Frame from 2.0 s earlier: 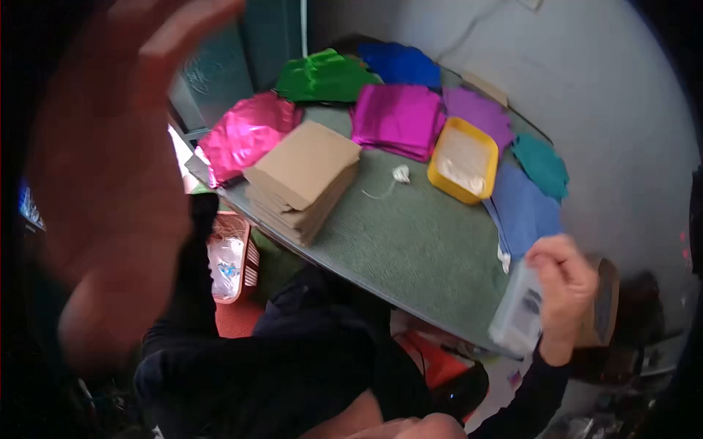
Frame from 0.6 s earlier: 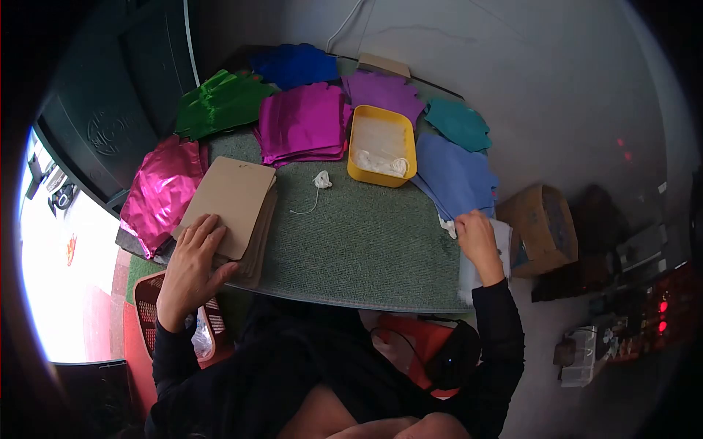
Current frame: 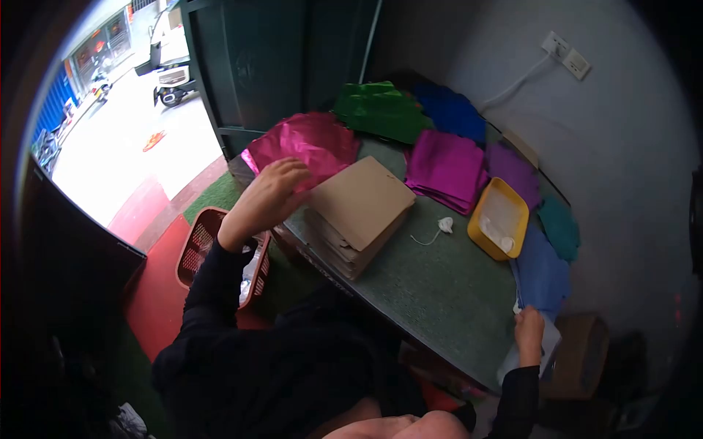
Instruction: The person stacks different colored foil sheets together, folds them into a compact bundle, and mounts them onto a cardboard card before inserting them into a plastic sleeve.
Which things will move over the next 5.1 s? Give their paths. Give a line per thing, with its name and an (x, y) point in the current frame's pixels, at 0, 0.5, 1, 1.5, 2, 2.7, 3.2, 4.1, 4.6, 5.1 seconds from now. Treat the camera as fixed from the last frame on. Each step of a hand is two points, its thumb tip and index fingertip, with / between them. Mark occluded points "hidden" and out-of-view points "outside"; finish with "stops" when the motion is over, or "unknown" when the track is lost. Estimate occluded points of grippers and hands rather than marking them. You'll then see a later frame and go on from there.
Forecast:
pink foil sheet: (305, 143) (305, 143) (302, 146) (299, 145) (296, 142) (300, 140) (308, 115) (546, 267) (460, 294) (451, 293)
left hand: (305, 199)/(311, 174) (278, 196)/(284, 185) (285, 176)/(280, 174) (286, 172)/(283, 173) (288, 177)/(283, 174) (280, 176)/(274, 154) (301, 177)/(298, 164) (396, 223)/(389, 165) (391, 229)/(374, 168) (413, 277)/(435, 240)
right hand: (517, 319)/(524, 317) (456, 260)/(461, 246) (355, 222)/(355, 217) (328, 172)/(326, 168) (298, 172)/(298, 167) (302, 160)/(307, 167) (332, 121)/(329, 127) (576, 296)/(581, 280) (417, 329)/(433, 303) (440, 316)/(454, 288)

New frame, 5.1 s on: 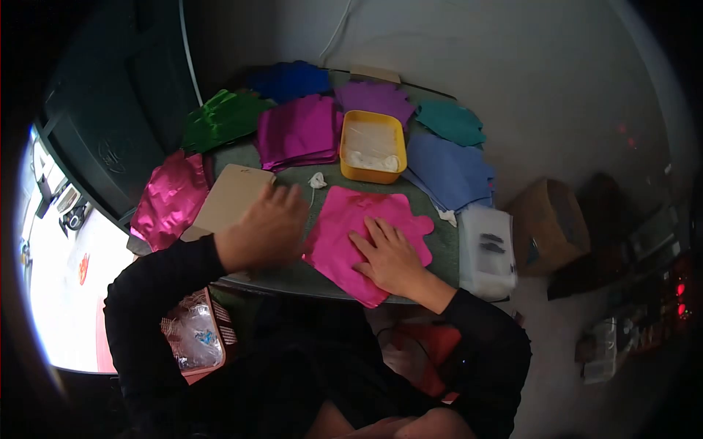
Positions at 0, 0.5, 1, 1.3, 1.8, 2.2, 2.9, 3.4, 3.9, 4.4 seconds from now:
light blue foil sheet: (450, 173) (450, 173) (450, 173) (454, 166) (455, 164) (469, 148) (513, 121) (361, 94) (288, 121) (297, 118)
magenta foil sheet: (298, 130) (298, 130) (298, 130) (298, 130) (298, 130) (298, 130) (298, 130) (298, 130) (289, 142) (281, 154)
left hand: (302, 246)/(300, 202) (333, 264)/(338, 227) (369, 246)/(366, 217) (395, 233)/(388, 214) (420, 202)/(419, 187) (425, 200)/(432, 183) (420, 204)/(422, 193) (254, 150)/(255, 151) (230, 158)/(231, 162) (260, 157)/(262, 155)
right hand: (358, 267)/(354, 234) (434, 209)/(434, 202) (421, 177)/(426, 176) (426, 171)/(428, 169) (427, 161)/(436, 171) (489, 125)/(492, 113) (535, 84)/(526, 74) (316, 115)/(316, 112) (280, 157)/(282, 158) (283, 147)/(291, 147)

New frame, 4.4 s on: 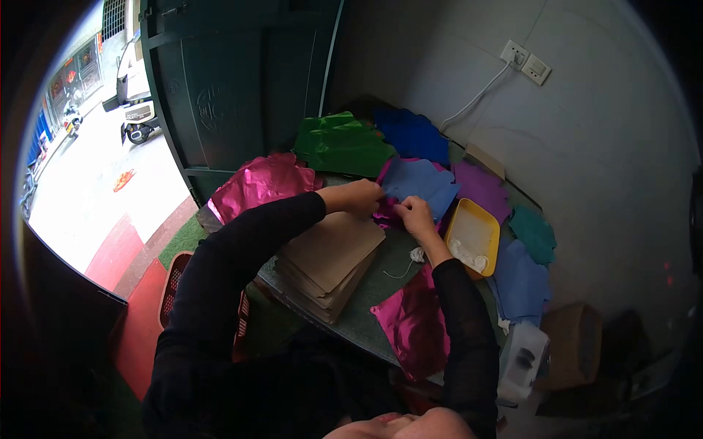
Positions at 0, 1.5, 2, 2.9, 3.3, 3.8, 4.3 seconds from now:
light blue foil sheet: (421, 185) (543, 203) (468, 145) (395, 176) (400, 179) (407, 178) (487, 175)
magenta foil sheet: (389, 209) (539, 208) (453, 158) (417, 185) (420, 187) (425, 185) (495, 166)
green foil sheet: (343, 144) (343, 144) (346, 140) (333, 138) (333, 139) (339, 142) (484, 145)
left hand: (374, 205)/(374, 203) (324, 175)/(324, 165) (334, 156)/(334, 154) (326, 157)/(323, 154) (327, 157)/(331, 165) (331, 165)/(335, 161) (316, 139)/(323, 138)
right hand: (396, 206)/(403, 209) (562, 178)/(555, 173) (444, 144)/(440, 140) (350, 166)/(351, 165) (352, 166)/(360, 166) (359, 154)/(366, 156) (534, 136)/(530, 140)

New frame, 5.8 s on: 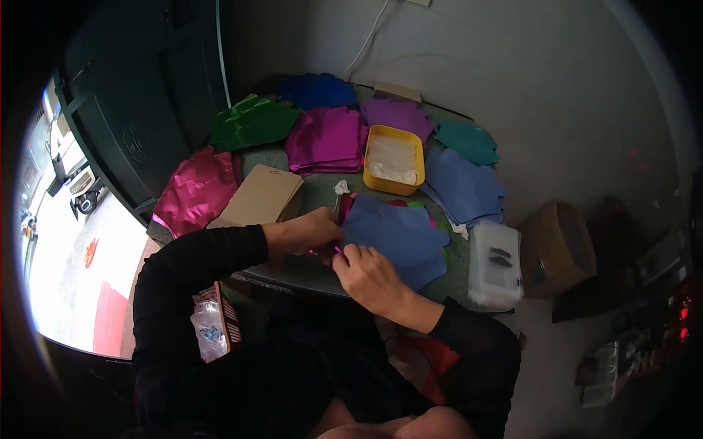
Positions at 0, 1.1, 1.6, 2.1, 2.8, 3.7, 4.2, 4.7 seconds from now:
light blue foil sheet: (395, 239) (392, 242) (401, 223) (388, 232) (385, 237) (379, 238) (385, 233) (404, 230)
magenta foil sheet: (345, 214) (345, 268) (344, 269) (340, 272) (341, 280) stops
left hand: (345, 236)/(342, 244) (344, 237)/(346, 237) (334, 246)/(322, 214) (318, 262)/(315, 219) (319, 267)/(318, 222) (333, 213)/(335, 206) (314, 250)/(316, 222) (306, 235)/(303, 227)
right hand: (345, 271)/(344, 262) (453, 272)/(452, 236) (463, 255)/(460, 220) (446, 254)/(444, 216) (442, 254)/(438, 224) (435, 263)/(435, 228) (435, 259)/(434, 228) (478, 242)/(478, 233)

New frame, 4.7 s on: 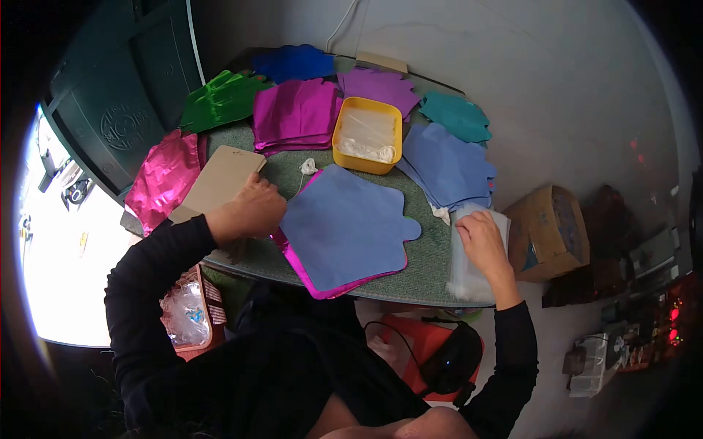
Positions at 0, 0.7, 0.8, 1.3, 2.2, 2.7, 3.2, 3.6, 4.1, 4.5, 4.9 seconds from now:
light blue foil sheet: (345, 228) (380, 212) stops
stack of light blue foil sheets: (447, 167) (447, 167) (447, 167) (447, 167) (447, 167) (447, 167) (451, 163) (454, 160) (435, 151) stops
left hand: (268, 219)/(266, 211) (275, 222)/(267, 212) (277, 224)/(267, 212) (276, 233)/(265, 215) (360, 194)/(355, 178) (452, 191)/(451, 184) (454, 191)/(448, 183) (479, 192)/(453, 169) (453, 166)/(443, 161) (450, 164)/(442, 162) (447, 165)/(442, 162)
right hand: (460, 230)/(461, 220) (446, 220)/(444, 216) (448, 218)/(446, 216) (449, 222)/(446, 215) (441, 183)/(445, 165) (499, 187)/(496, 186) (493, 177)/(494, 184) (493, 156)/(495, 162) (488, 138)/(482, 145) (494, 172)/(491, 172) (483, 176)/(486, 180)

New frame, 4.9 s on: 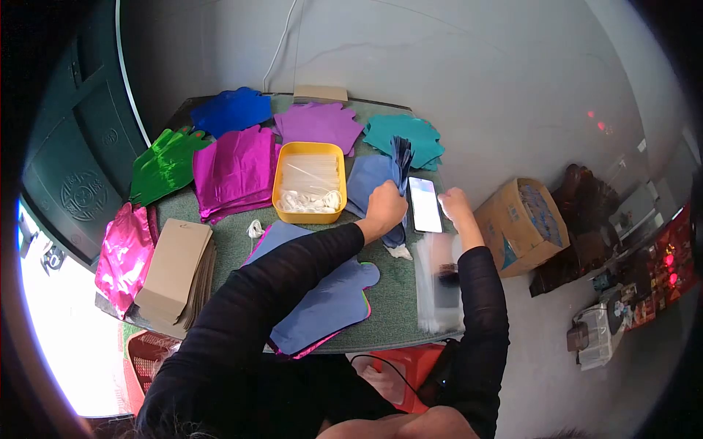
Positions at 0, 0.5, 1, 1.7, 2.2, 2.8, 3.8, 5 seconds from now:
stack of light blue foil sheets: (383, 184) (382, 184) (382, 183) (382, 183) (383, 183) (383, 183) (385, 182) (402, 202)
left hand: (398, 197)/(392, 195) (398, 197)/(392, 195) (396, 198)/(392, 194) (398, 198)/(392, 195) (397, 198)/(392, 195) (396, 198)/(392, 195) (400, 198)/(393, 194) (391, 192)/(380, 188)
right hand: (440, 196)/(444, 198) (413, 198)/(441, 191) (432, 194)/(443, 192) (452, 236)/(441, 231) (453, 230)/(442, 225) (458, 218)/(450, 213) (456, 212)/(450, 203) (431, 229)/(431, 222)

